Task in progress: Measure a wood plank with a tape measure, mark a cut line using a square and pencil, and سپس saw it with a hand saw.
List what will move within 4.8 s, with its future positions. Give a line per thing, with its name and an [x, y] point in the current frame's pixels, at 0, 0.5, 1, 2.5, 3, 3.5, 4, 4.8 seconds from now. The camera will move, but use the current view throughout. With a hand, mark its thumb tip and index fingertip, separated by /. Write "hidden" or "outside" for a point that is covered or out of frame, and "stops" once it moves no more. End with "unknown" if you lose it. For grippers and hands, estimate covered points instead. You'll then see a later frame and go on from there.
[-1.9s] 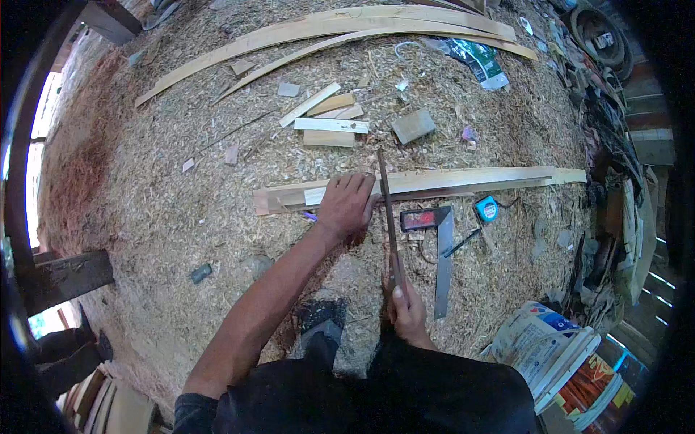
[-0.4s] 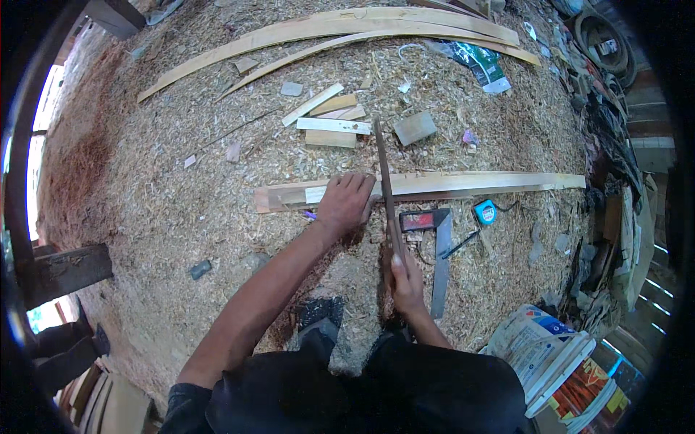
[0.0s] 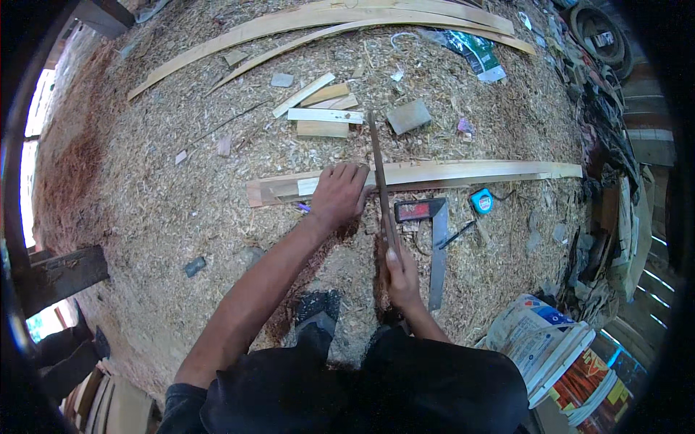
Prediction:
hand saw: [383, 196] [385, 221] [389, 234] [385, 193] [386, 221] [389, 225] [383, 217] [386, 212]
right hand: [387, 257]/[383, 237] [392, 271]/[380, 269] [396, 283]/[387, 270] [387, 257]/[383, 238] [388, 270]/[382, 254] [392, 277]/[385, 262] [389, 270]/[388, 248] [393, 263]/[387, 247]

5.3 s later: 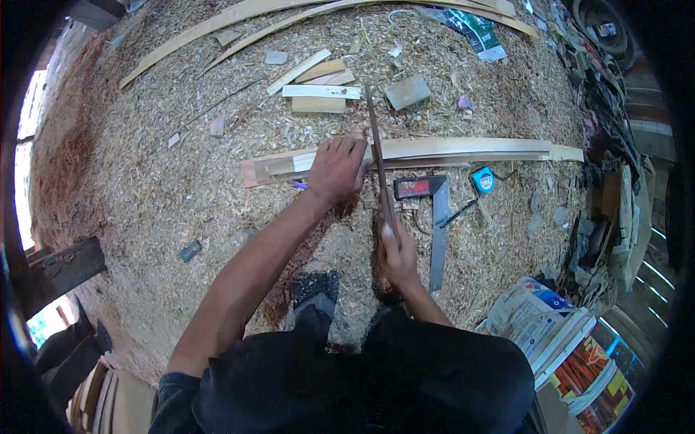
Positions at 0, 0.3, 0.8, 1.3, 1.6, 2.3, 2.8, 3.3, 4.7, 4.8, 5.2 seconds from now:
hand saw: [380, 169] [390, 203] [384, 171] [382, 163] [385, 178] [386, 205] [389, 204] [386, 183] [383, 159] [385, 191] [384, 185]
right hand: [388, 234]/[386, 215] [392, 258]/[387, 243] [389, 236]/[384, 222] [386, 229]/[383, 217] [392, 236]/[389, 217] [394, 260]/[385, 245] [396, 257]/[386, 246] [391, 240]/[385, 224] [386, 225]/[383, 209] [389, 248]/[387, 226] [389, 242]/[383, 229]

